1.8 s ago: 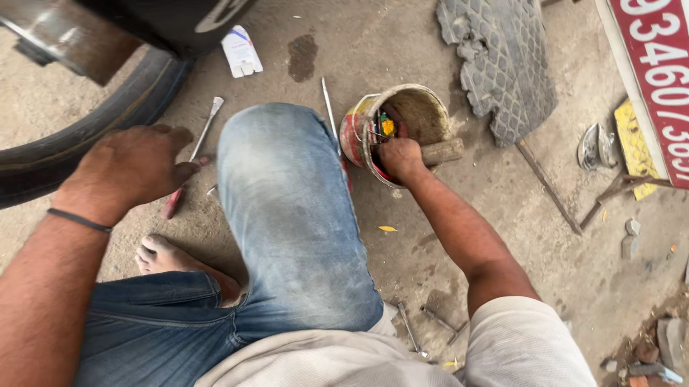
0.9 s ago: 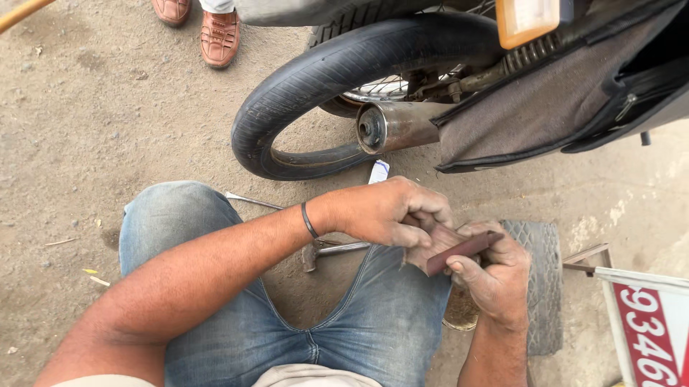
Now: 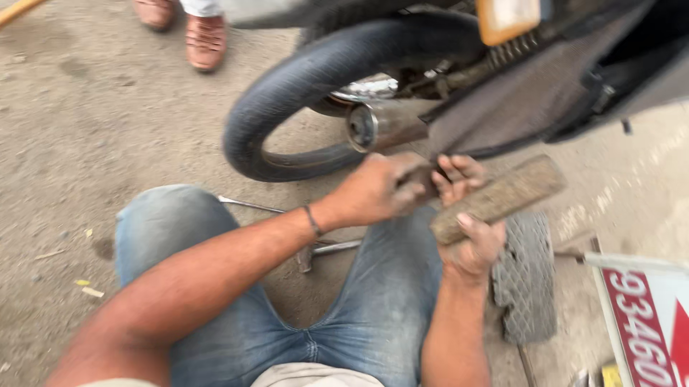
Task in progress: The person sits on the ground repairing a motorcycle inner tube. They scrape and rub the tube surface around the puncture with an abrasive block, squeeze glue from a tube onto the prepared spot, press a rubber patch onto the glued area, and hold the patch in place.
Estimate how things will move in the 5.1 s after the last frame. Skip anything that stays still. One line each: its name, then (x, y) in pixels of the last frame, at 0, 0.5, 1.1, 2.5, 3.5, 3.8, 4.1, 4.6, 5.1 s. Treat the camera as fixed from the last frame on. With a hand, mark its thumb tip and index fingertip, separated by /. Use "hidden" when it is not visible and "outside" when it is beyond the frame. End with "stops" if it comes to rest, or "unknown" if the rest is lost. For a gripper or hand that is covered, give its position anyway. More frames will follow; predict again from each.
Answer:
wooden block: (498, 199) (440, 221) (456, 255) (449, 197) (440, 242) (459, 237) (461, 236) (454, 235) (468, 285)
maroon sandpaper piece: (422, 181) (438, 170) (488, 223) hidden (454, 219) (461, 221) (458, 221) (450, 221) (475, 261)
black rubber inner tube: (280, 91) (280, 91) (280, 91) (280, 91) (280, 91) (280, 91) (280, 91) (296, 69) (383, 161)
left hand: (420, 194)/(424, 171) (413, 196)/(428, 152) (420, 255)/(466, 230) (438, 177)/(423, 190) (439, 237)/(433, 237) (436, 262)/(422, 228) (430, 253)/(417, 220) (295, 78)/(252, 51) (395, 197)/(400, 174)
right hand: (462, 214)/(461, 174) (432, 213)/(452, 171) (514, 223)/(490, 198) (439, 200)/(452, 185) (523, 207)/(514, 208) (533, 205)/(522, 198) (487, 230)/(513, 182) (464, 208)/(531, 185) (508, 250)/(516, 236)

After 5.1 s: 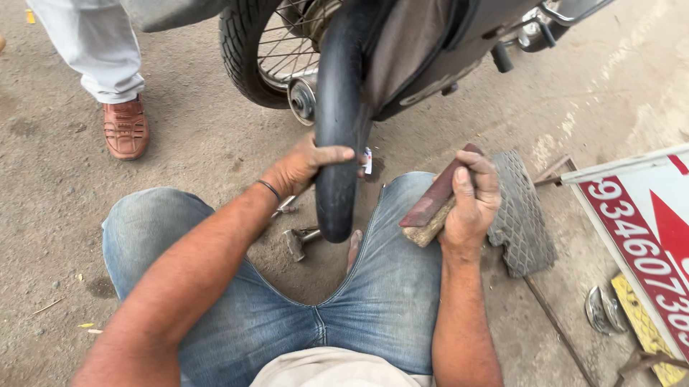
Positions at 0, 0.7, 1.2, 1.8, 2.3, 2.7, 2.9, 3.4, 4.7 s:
wooden block: (439, 213) (406, 201) (415, 154) (411, 155) (390, 160) (412, 152) (394, 159) (361, 200) (357, 194)
maroon sandpaper piece: (439, 190) (404, 179) (415, 142) (412, 143) (387, 151) (411, 141) (391, 151) (365, 177) (358, 175)
black rubber inner tube: (338, 129) (343, 136) (349, 145) (351, 140) (352, 129) (357, 132) (355, 127) stops
left hand: (352, 153)/(357, 136) (369, 176)/(325, 141) (385, 179)/(347, 155) (373, 184)/(339, 157) (375, 180)/(343, 153) (378, 179)/(343, 153) (375, 183)/(344, 151) (381, 181)/(353, 156) (373, 204)/(357, 162)
right hand: (464, 171)/(467, 156) (424, 168)/(427, 156) (429, 133)/(436, 129) (422, 139)/(426, 144) (409, 141)/(414, 137) (417, 143)/(422, 144) (410, 144)/(413, 143) (382, 160)/(394, 160) (378, 153)/(391, 150)

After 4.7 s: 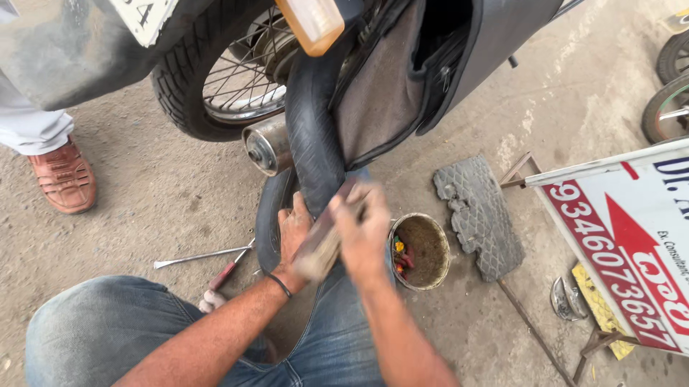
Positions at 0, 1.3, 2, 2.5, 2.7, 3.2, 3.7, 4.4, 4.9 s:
wooden block: (328, 239) (307, 244) (272, 218) (292, 192) (303, 158) (278, 246) (313, 166) (291, 250) (308, 148)
maroon sandpaper piece: (327, 218) (293, 253) (255, 220) (274, 184) (286, 146) (261, 245) (299, 154) (275, 256) (291, 144)
black rubber inner tube: (318, 159) (292, 149) (279, 135) (274, 149) (272, 149) (283, 148) (278, 149) (294, 146) (289, 149)
left hand: (346, 241)/(325, 199) (288, 236)/(259, 170) (274, 229)/(246, 172) (264, 235)/(250, 167) (265, 231)/(243, 162) (266, 239)/(249, 170) (262, 238)/(250, 169) (285, 232)/(257, 177) (286, 231)/(256, 182)
right hand: (347, 193)/(360, 190) (304, 223)/(293, 208) (255, 170)/(258, 155) (271, 158)/(282, 144) (284, 149)/(299, 142) (268, 219)/(272, 201) (293, 151)/(308, 142) (272, 214)/(272, 191) (292, 114)/(304, 103)

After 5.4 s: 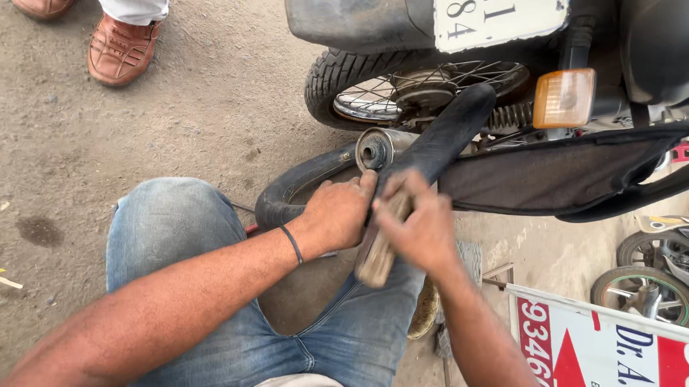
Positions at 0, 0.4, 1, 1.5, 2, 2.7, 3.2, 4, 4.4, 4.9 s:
wooden block: (385, 236) (434, 183) (407, 214) (414, 225) (432, 196) (445, 187) (393, 236) (441, 190) (386, 254) (446, 193)
maroon sandpaper piece: (369, 232) (420, 175) (393, 207) (398, 215) (422, 182) (434, 174) (378, 232) (433, 176) (370, 252) (437, 180)
black rubber inner tube: (422, 159) (405, 168) (416, 156) (408, 165) (406, 163) (412, 164) (424, 158) (414, 164) (420, 164) (411, 167)
left hand: (367, 218)/(367, 176) (370, 231)/(361, 182) (366, 231)/(363, 172) (363, 232)/(366, 170) (360, 229)/(361, 159) (364, 235)/(362, 182) stops
right hand: (394, 196)/(406, 187) (434, 155)/(449, 150) (410, 175)/(428, 167) (416, 187)/(435, 179) (431, 175)/(448, 175) (439, 157)/(457, 153) (405, 186)/(416, 178) (438, 164)/(449, 158) (403, 199)/(417, 190) (447, 169)/(464, 167)

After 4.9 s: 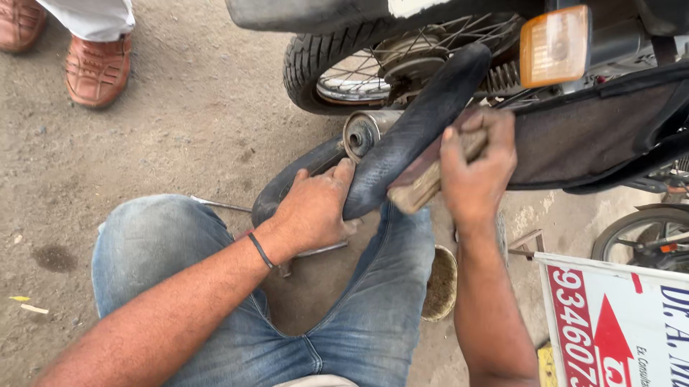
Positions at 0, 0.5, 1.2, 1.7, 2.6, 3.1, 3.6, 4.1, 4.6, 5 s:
wooden block: (437, 172) (382, 231) (420, 180) (375, 245) (416, 199) (395, 202) (395, 260) (405, 233) (400, 206) (399, 170)
maroon sandpaper piece: (426, 159) (364, 226) (407, 170) (358, 242) (406, 184) (384, 192) (387, 248) (393, 227) (381, 209) (420, 142)
black rubber inner tube: (398, 148) (406, 139) (395, 150) (403, 142) (396, 149) (393, 146) (368, 136) (368, 136) (379, 131) (368, 176)
left hand: (356, 226)/(349, 166) (349, 228)/(345, 164) (349, 222)/(346, 156) (351, 226)/(347, 161) (345, 222)/(348, 161) (345, 221)/(349, 160) (359, 188)/(340, 175) (383, 266)/(372, 251) (348, 193)/(336, 111) (365, 214)/(348, 155)
right hand: (435, 146)/(453, 142) (390, 177)/(405, 167) (421, 152)/(442, 148) (372, 206)/(385, 191) (414, 167)/(433, 166) (402, 166)/(418, 155) (390, 248)/(429, 209) (392, 248)/(415, 210) (389, 220)/(410, 187) (386, 186)/(424, 149)

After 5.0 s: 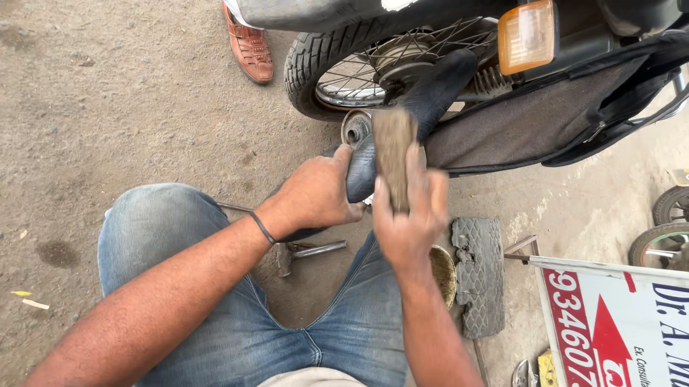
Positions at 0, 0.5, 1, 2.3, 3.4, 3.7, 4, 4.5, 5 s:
wooden block: (395, 161) (391, 121) (383, 149) (363, 204) (375, 134) (375, 166) (366, 218) (382, 181) (387, 141)
maroon sandpaper piece: (413, 134) (409, 92) hidden hidden (396, 112) (394, 142) (384, 196) (397, 155) (410, 114)
black rubber inner tube: (366, 161) (363, 163) (355, 166) (396, 140) (419, 116) (414, 127) (387, 142) (411, 124) (361, 169)
left hand: (364, 207)/(347, 151) (358, 212)/(344, 158) (348, 215)/(334, 162) (341, 219)/(328, 159) (344, 223)/(326, 159) (350, 225)/(332, 164) (347, 220)/(329, 159) (344, 227)/(331, 162) (344, 221)/(330, 156)
right hand: (383, 178)/(417, 140) (378, 160)/(410, 119) (370, 185)/(403, 148) (351, 208)/(387, 173) (359, 174)/(398, 140) (362, 192)/(399, 159) (350, 218)/(389, 185) (364, 198)/(405, 171) (367, 187)/(406, 160)

